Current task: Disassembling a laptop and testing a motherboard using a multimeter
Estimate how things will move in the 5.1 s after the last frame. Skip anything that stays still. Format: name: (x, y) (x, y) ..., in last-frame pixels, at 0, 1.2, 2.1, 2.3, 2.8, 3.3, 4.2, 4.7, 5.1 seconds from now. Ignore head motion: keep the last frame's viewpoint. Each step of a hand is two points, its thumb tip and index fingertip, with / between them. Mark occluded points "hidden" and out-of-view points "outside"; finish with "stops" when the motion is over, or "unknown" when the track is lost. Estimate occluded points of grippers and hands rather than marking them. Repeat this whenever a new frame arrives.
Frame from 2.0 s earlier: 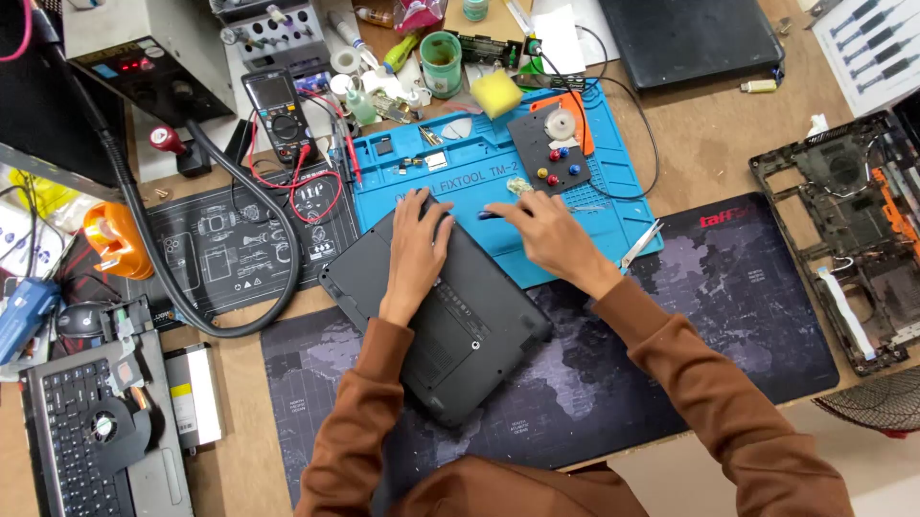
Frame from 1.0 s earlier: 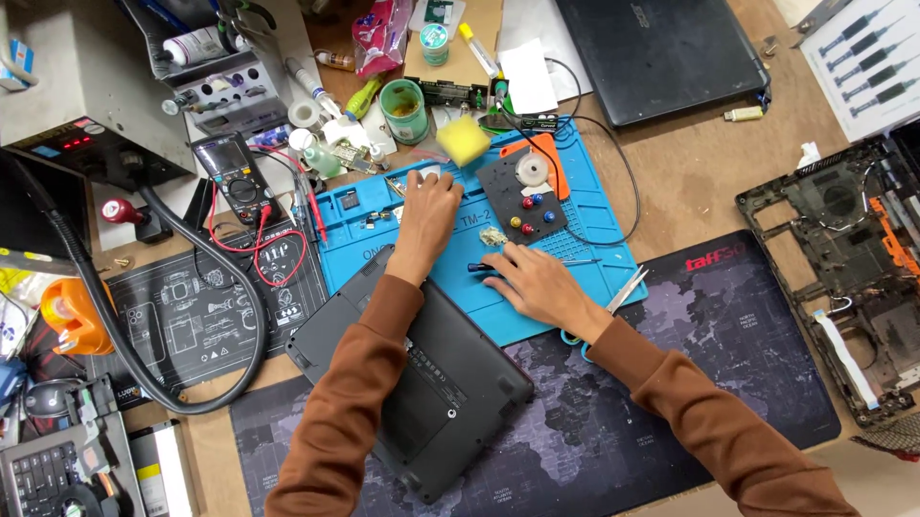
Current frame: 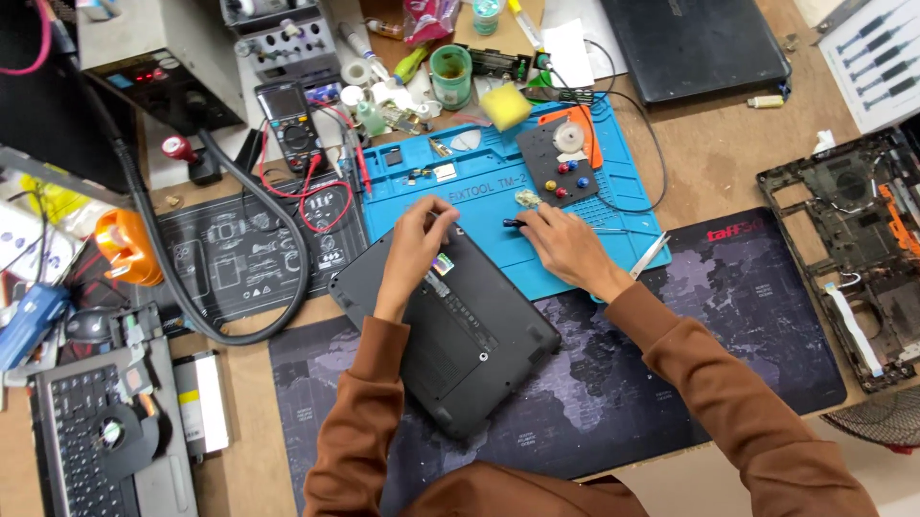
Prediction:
black laptop with stickers on its underside: (444, 322) (444, 322) (446, 317) (450, 314) (444, 311) (450, 304) (449, 296) (446, 307) (458, 309)
black precision screwdriver with blue cap: (563, 228) (564, 234) (538, 218) (518, 228) (497, 265) (519, 278) (522, 279) (519, 283) (472, 229)
left hand: (456, 211)/(455, 220) (467, 244)/(471, 248) (413, 265)/(384, 237) (379, 272)/(348, 246) (277, 248)/(325, 249) (292, 286)/(314, 254) (328, 272)/(318, 245) (329, 281)/(305, 259) (345, 269)/(338, 258)
right hand: (523, 227)/(521, 224) (599, 230)/(611, 223) (567, 211)/(587, 195) (545, 221)/(562, 203) (524, 251)/(535, 234) (548, 256)/(557, 239) (552, 257)/(559, 239) (549, 259)/(558, 242) (490, 214)/(520, 182)

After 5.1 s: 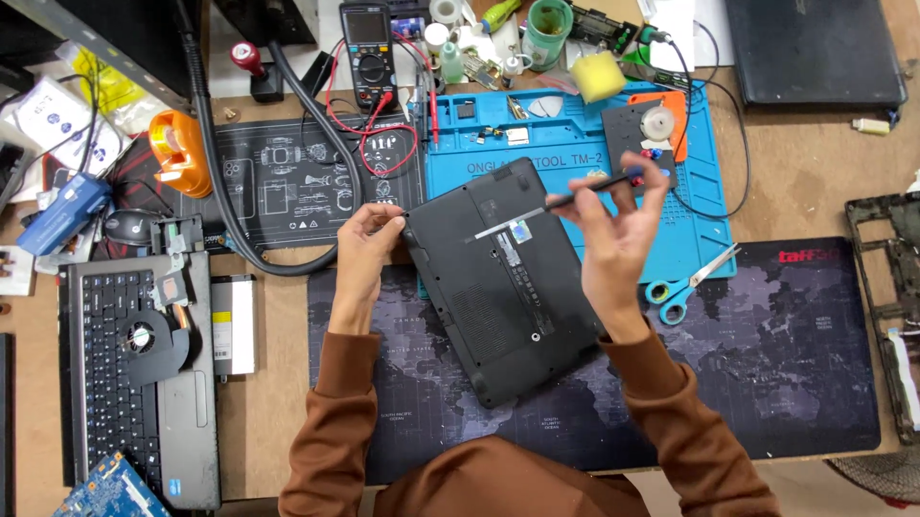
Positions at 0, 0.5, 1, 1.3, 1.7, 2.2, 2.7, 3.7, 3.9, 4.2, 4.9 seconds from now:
black precision screwdriver with blue cap: (561, 203) (388, 190) (382, 185) (384, 190) (375, 191) (380, 196) (456, 191) (640, 210) stops
left hand: (402, 221)/(397, 208) (388, 214)/(396, 197) (386, 205)/(387, 193) (397, 197)/(394, 192) (398, 199)/(401, 200) (401, 203)/(409, 206) (442, 219)/(440, 176) (573, 150)/(574, 141) (574, 145)/(573, 137) (570, 140)/(571, 142) (558, 140)/(555, 149)
right hand: (586, 190)/(627, 161) (388, 186)/(380, 153) (369, 188)/(364, 158) (368, 193)/(373, 169) (369, 193)/(357, 174) (375, 190)/(377, 176) (449, 198)/(479, 155) (606, 209)/(602, 195) (606, 210)/(603, 195) (606, 211)/(605, 197) (601, 211)/(606, 187)

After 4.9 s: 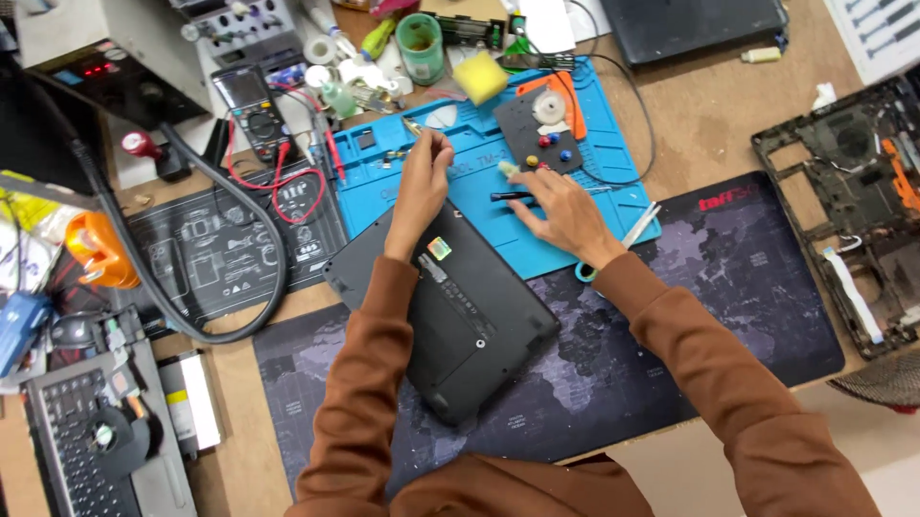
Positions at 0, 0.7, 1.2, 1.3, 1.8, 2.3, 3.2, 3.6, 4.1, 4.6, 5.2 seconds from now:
black laptop with stickers on its underside: (441, 307) (441, 307) (441, 307) (441, 307) (441, 307) (447, 300) (445, 297) (433, 278) (427, 272) (419, 272) (418, 275)
black precision screwdriver with blue cap: (548, 195) (497, 225) (477, 245) (474, 245) (475, 246) (464, 246) (474, 213) (508, 207) (512, 205) (503, 208) (495, 201)
left hand: (450, 148)/(449, 156) (390, 265)/(388, 265) (392, 270)/(392, 270) (392, 271)/(392, 270) (394, 270)/(397, 270) (336, 278)/(330, 273) (341, 280)/(324, 260) (330, 278)/(305, 247) (323, 260)/(300, 227) (312, 260)/(295, 230) (314, 259)/(296, 231)
right hand: (512, 203)/(510, 180) (492, 222)/(502, 217) (476, 243)/(488, 237) (472, 242)/(485, 236) (473, 240)/(487, 238) (477, 255)/(481, 251) (472, 246)/(465, 244) (487, 237)/(496, 247) (487, 235)/(501, 250) (479, 241)/(493, 258) (472, 231)/(488, 243)

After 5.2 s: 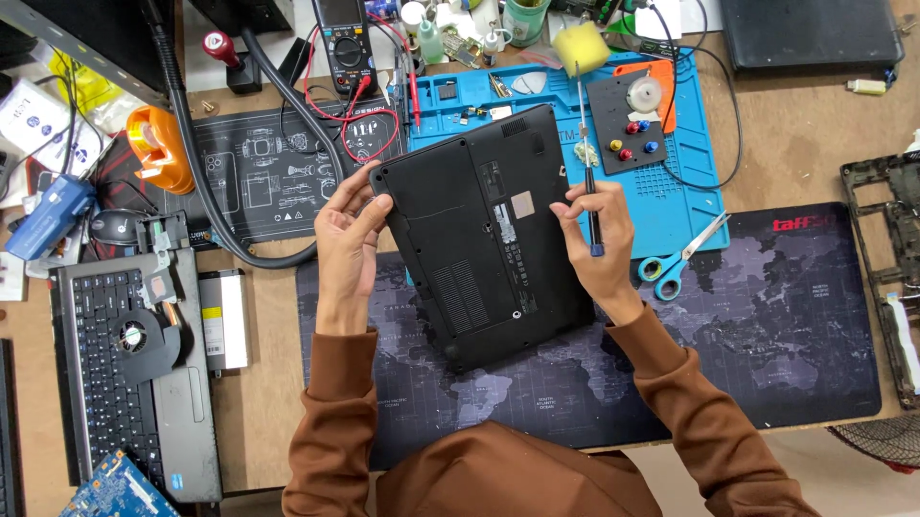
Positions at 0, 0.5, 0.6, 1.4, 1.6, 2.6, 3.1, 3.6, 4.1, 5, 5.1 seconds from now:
black laptop with stickers on its underside: (486, 237) (496, 259) (497, 260) (496, 270) (496, 270) (499, 264) (475, 284) (410, 260) (414, 234) (415, 219) (417, 225)
black precision screwdriver with blue cap: (589, 175) (562, 178) (568, 175) (604, 186) (616, 180) (575, 209) (671, 246) (561, 293) (572, 254) (583, 242) (585, 232)
left hand: (387, 200)/(371, 168) (398, 188)/(394, 175) (397, 187)/(386, 174) (549, 126)/(557, 120) (564, 128)/(565, 121) (505, 166)/(477, 157) (461, 175)/(440, 183) (310, 188)/(306, 203) (282, 217)/(289, 251) (264, 208)/(272, 225) (273, 208)/(271, 205)
right hand: (556, 202)/(572, 217) (558, 198)/(551, 210) (567, 195)/(553, 206) (603, 208)/(587, 214) (615, 201)/(598, 209) (563, 238)/(555, 229) (669, 246)/(644, 251) (525, 275)/(531, 277) (536, 232)/(526, 223) (549, 220)/(538, 207) (549, 220)/(541, 210)

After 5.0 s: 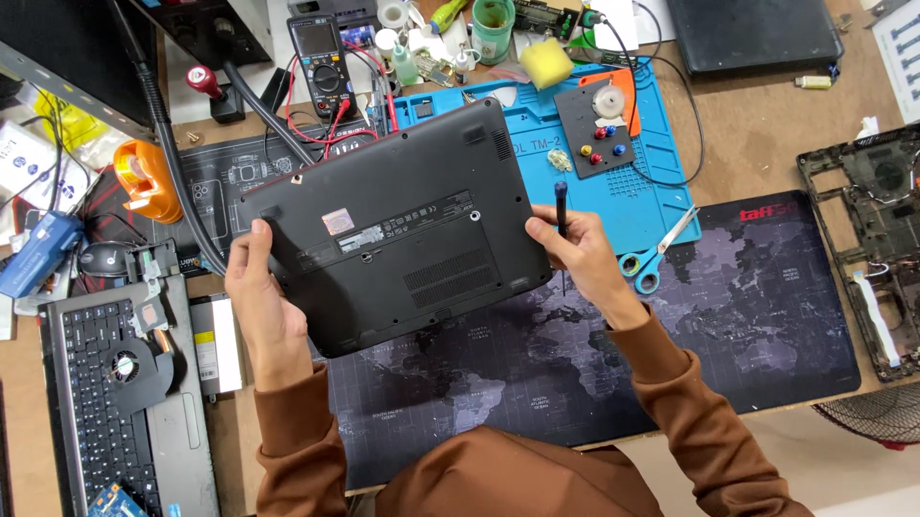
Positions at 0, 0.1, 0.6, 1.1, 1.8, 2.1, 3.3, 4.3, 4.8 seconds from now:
black laptop with stickers on its underside: (400, 228) (402, 234) (460, 255) stops
black precision screwdriver with blue cap: (562, 240) (563, 230) (557, 177) (547, 178) (593, 194) (597, 195) (586, 184) (470, 245) (480, 237)
left hand: (253, 229)/(262, 244) (262, 227)/(259, 224) (365, 287)/(365, 291) (367, 294)/(360, 336) (443, 195)/(431, 198) (509, 140)/(503, 139) (452, 138)/(457, 146) (378, 269)/(387, 275) (402, 271)/(409, 279)
right hand: (528, 221)/(517, 211) (528, 222)/(520, 213) (527, 184)/(530, 181) (521, 182)/(525, 177) (571, 186)/(570, 179) (573, 187)/(570, 176) (566, 182)/(556, 167) (483, 244)/(493, 238) (489, 234)/(501, 220)

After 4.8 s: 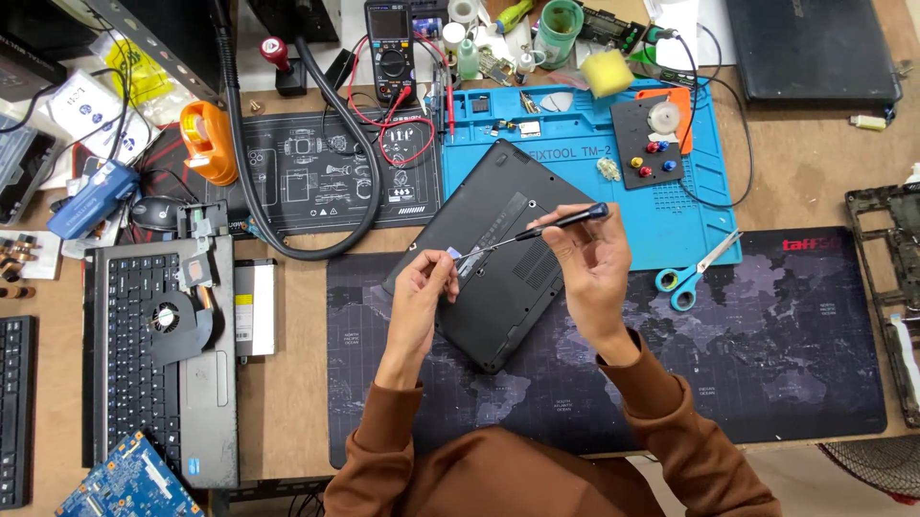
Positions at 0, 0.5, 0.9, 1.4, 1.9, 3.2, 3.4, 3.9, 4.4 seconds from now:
black precision screwdriver with blue cap: (535, 231) (534, 229) (501, 254) (481, 256) (472, 250) (490, 242) (479, 240) (626, 182) (671, 182)
left hand: (448, 257)/(453, 266) (447, 252)/(454, 263) (437, 253)/(439, 255) (460, 279)/(454, 270) (496, 269)/(473, 249) (489, 268)/(492, 244) (457, 244)/(485, 237) (532, 253)/(530, 225) (562, 155)/(561, 145)
right hand: (551, 227)/(564, 215) (549, 224)/(566, 205) (511, 255)/(525, 234) (490, 256)/(492, 241) (476, 256)/(475, 241) (483, 247)/(490, 238) (482, 252)/(488, 225) (620, 182)/(603, 165) (625, 175)/(644, 160)

